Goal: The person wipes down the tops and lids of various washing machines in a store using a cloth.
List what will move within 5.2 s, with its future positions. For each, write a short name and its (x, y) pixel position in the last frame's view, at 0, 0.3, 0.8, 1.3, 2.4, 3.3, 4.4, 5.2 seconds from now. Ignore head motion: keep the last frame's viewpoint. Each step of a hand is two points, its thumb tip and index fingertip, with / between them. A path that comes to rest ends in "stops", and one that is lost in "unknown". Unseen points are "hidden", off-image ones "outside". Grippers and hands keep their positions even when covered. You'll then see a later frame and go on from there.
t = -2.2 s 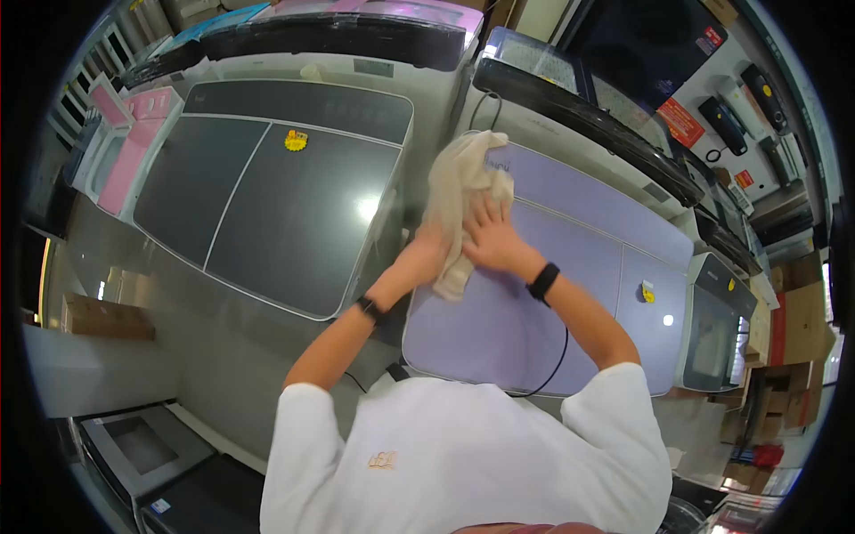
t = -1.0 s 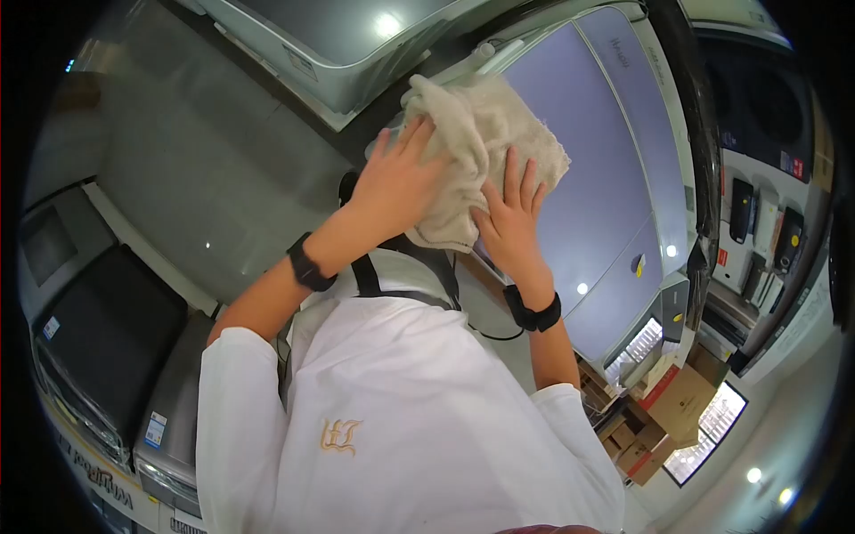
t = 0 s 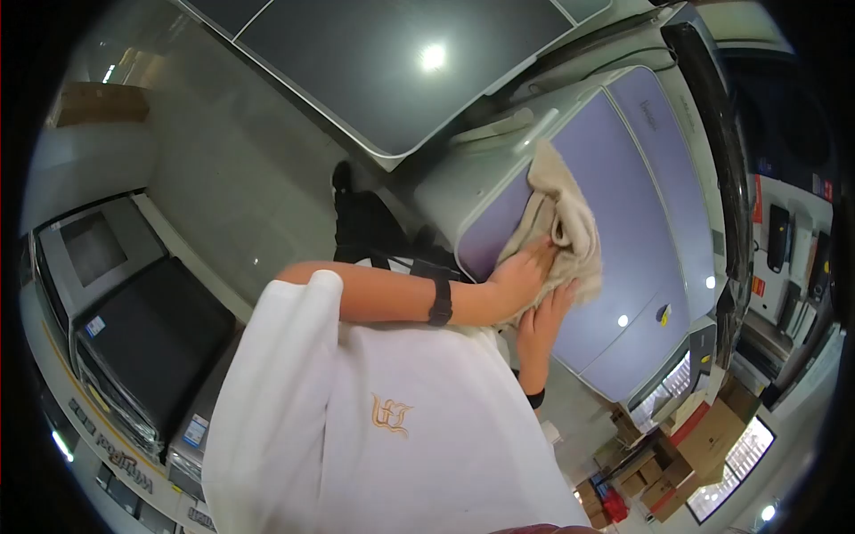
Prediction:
beige cleaning cloth: (558, 230) (414, 89) (324, 22) (395, 52) (364, 18) (382, 43) (509, 15) outside
left hand: (525, 281)/(546, 254) (332, 115)/(341, 74) (267, 55)/(282, 16) (330, 61)/(345, 52) (320, 10)/outside (347, 85)/(358, 36) (478, 40)/(483, 11) outside
right hand: (530, 308)/(547, 281) (358, 147)/(365, 98) (293, 81)/(305, 31) (370, 131)/(398, 91) (348, 106)/(385, 73) (395, 103)/(430, 65) (521, 24)/(547, 12) outside

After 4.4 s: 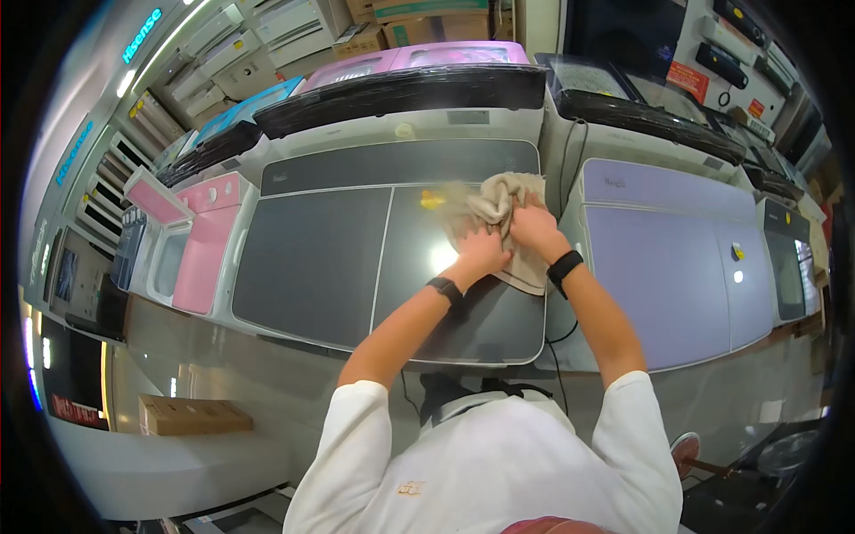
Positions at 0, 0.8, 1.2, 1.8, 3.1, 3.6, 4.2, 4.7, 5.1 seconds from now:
beige cleaning cloth: (505, 220) (396, 172) (327, 194) (338, 252) (465, 294) (471, 295) (450, 297) (445, 299) (416, 307)
left hand: (508, 254)/(490, 231) (384, 168)/(364, 149) (329, 223)/(313, 201) (343, 289)/(337, 266) (459, 333)/(461, 301) (460, 322)/(469, 310) (447, 329)/(442, 298) unknown
right hand: (515, 220)/(516, 195) (413, 181)/(414, 149) (341, 230)/(330, 206) (349, 301)/(338, 271) (497, 337)/(495, 309) (494, 337)/(494, 309) (476, 351)/(469, 322) (483, 355)/(475, 324) (452, 328)/(454, 303)

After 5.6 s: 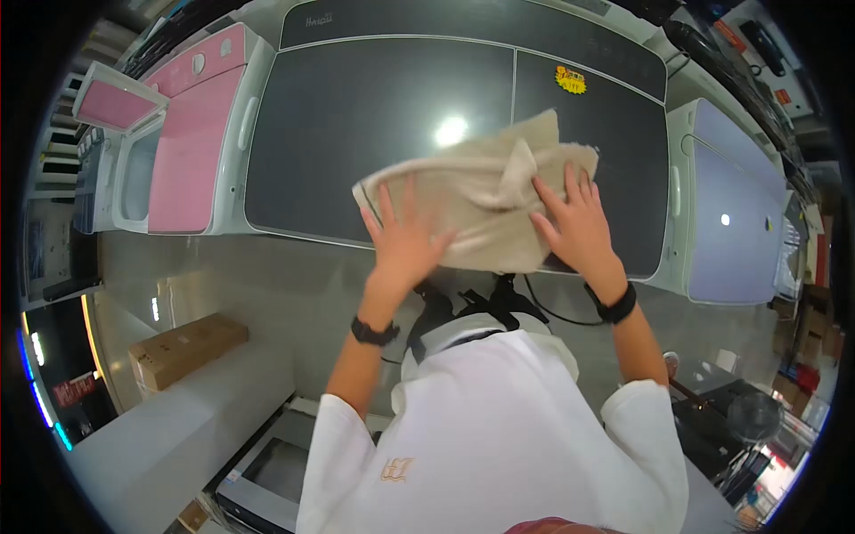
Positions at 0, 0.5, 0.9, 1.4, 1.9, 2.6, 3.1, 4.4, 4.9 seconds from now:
beige cleaning cloth: (481, 198) (431, 208) (408, 193) (425, 111) (433, 75) (335, 74) (299, 172) (338, 178) (223, 189)
left hand: (450, 233)/(437, 185) (411, 233)/(397, 186) (409, 214)/(392, 170) (418, 164)/(405, 129) (416, 92)/(411, 58) (302, 83)/(302, 64) (281, 223)/(272, 189) (341, 206)/(320, 173) (221, 225)/(217, 206)
right hand: (537, 215)/(540, 180) (489, 242)/(485, 207) (449, 230)/(434, 200) (469, 103)/(451, 81) (497, 76)/(475, 64) (395, 76)/(380, 52) (343, 232)/(330, 209) (352, 243)/(350, 221) (237, 230)/(227, 201)

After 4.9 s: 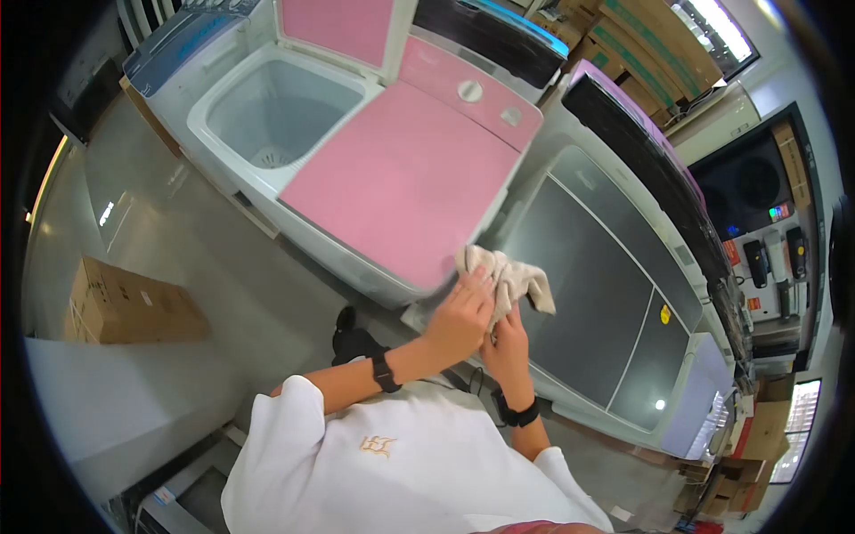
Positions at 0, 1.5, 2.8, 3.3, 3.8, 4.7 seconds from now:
beige cleaning cloth: (505, 283) (390, 203) (364, 207) stops
pink washing machine lid: (341, 27) (341, 27) outside outside (284, 35) (271, 99)
left hand: (484, 315)/(489, 293) (374, 242)/(381, 193) outside outside (282, 23)/(282, 12) (253, 165)/(251, 147)
right hand: (486, 326)/(493, 293) (400, 246)/(416, 224) (382, 244)/(400, 225) (380, 244)/(400, 223) (383, 249)/(399, 228) (383, 245)/(403, 221)

